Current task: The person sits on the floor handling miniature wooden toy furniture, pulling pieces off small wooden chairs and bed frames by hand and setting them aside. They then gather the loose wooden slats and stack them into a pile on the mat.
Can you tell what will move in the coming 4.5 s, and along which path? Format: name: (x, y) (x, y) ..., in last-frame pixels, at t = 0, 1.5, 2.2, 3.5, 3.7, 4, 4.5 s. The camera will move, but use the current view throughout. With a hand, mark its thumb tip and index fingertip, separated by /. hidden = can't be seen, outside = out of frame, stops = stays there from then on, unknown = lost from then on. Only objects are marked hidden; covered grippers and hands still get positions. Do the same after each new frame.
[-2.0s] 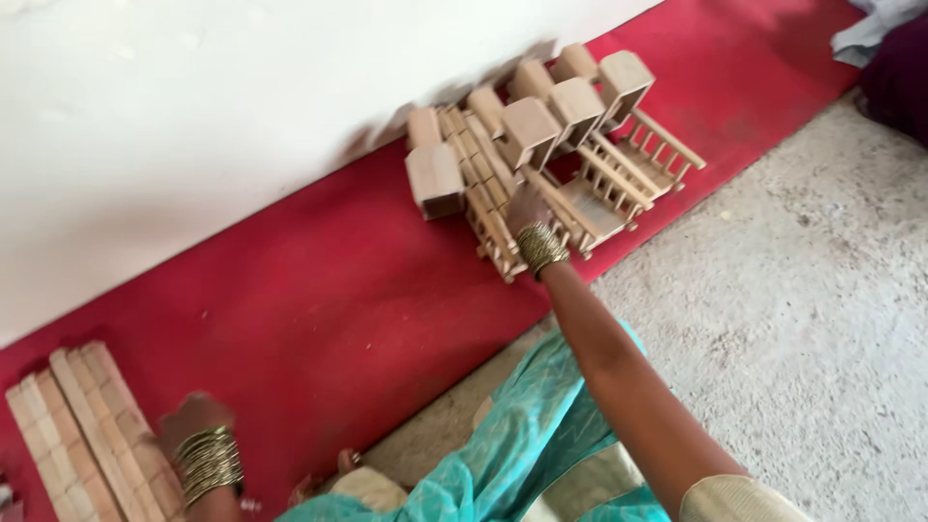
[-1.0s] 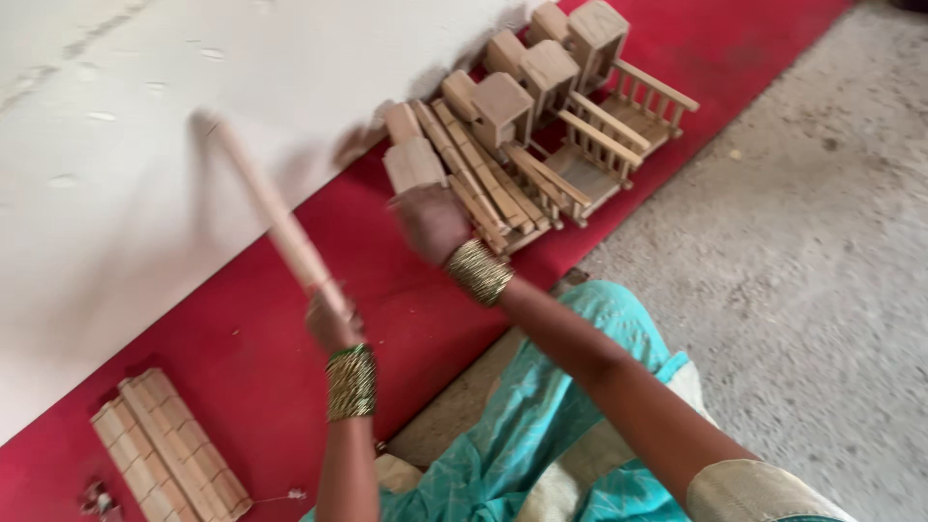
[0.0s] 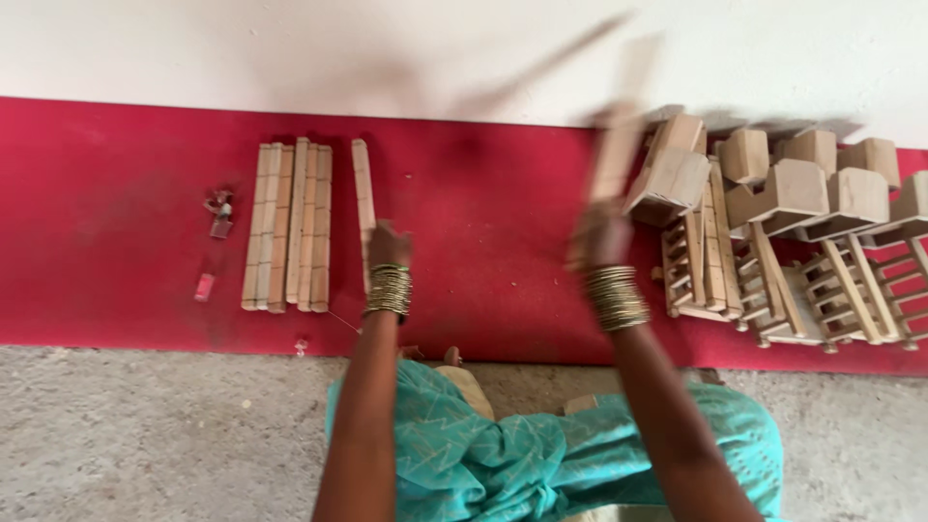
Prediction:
long wooden slat: (365, 215) (347, 221) stops
long wooden slat: (615, 152) (365, 222) stops
long wooden slat: hidden hidden (711, 220) (435, 185) (366, 194) (329, 215) (337, 219)
long wooden slat: hidden hidden hidden (508, 216) (446, 229) (400, 226) (380, 227)
left hand: (405, 233)/(387, 224) (383, 252)/(364, 230) (468, 249)/(458, 220) (449, 212)/(428, 205) (383, 211)/(355, 209) (347, 232)/(319, 221) (385, 257)/(359, 219)
right hand: (608, 205)/(597, 214) (601, 191)/(599, 211) (675, 264)/(698, 257) (495, 237)/(500, 243) (437, 243)/(447, 249) (392, 234)/(407, 228) (379, 257)/(384, 244)

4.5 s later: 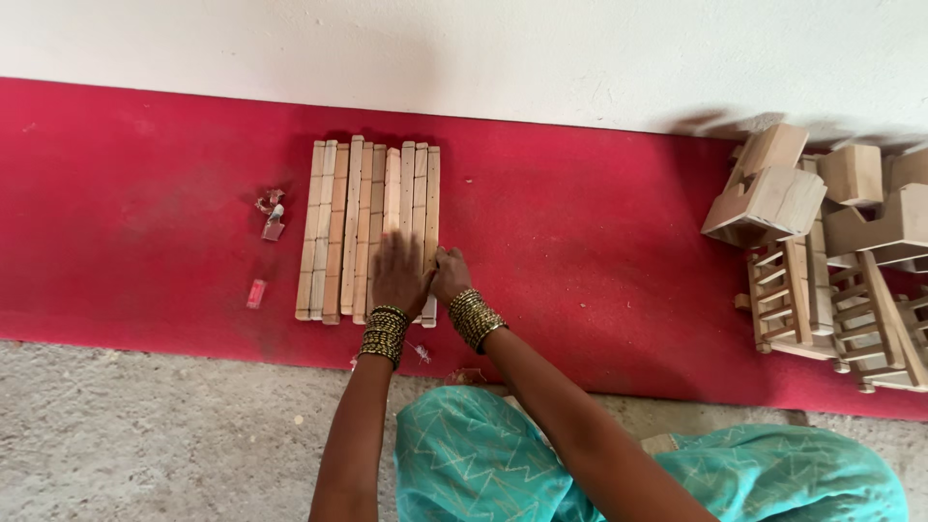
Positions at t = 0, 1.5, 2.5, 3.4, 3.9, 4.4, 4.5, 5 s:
long wooden slat: (432, 232) (413, 233) stops
long wooden slat: hidden (823, 237) (429, 208) (434, 229) (440, 235) stops
long wooden slat: hidden (768, 231) (479, 217) (447, 233) stops
left hand: (438, 265)/(413, 224) (469, 270)/(452, 247) (445, 229)/(418, 222) (443, 265)/(447, 233) (518, 269)/(503, 263) (748, 276)/(743, 271) (753, 269)/(743, 259) (762, 261)/(758, 268)
right hand: (430, 263)/(434, 250) (757, 269)/(782, 274) (474, 252)/(485, 249) (582, 239)/(588, 217) (810, 293)/(850, 290) (813, 312)/(837, 302) (821, 301)/(841, 298) (862, 271)/(863, 276)

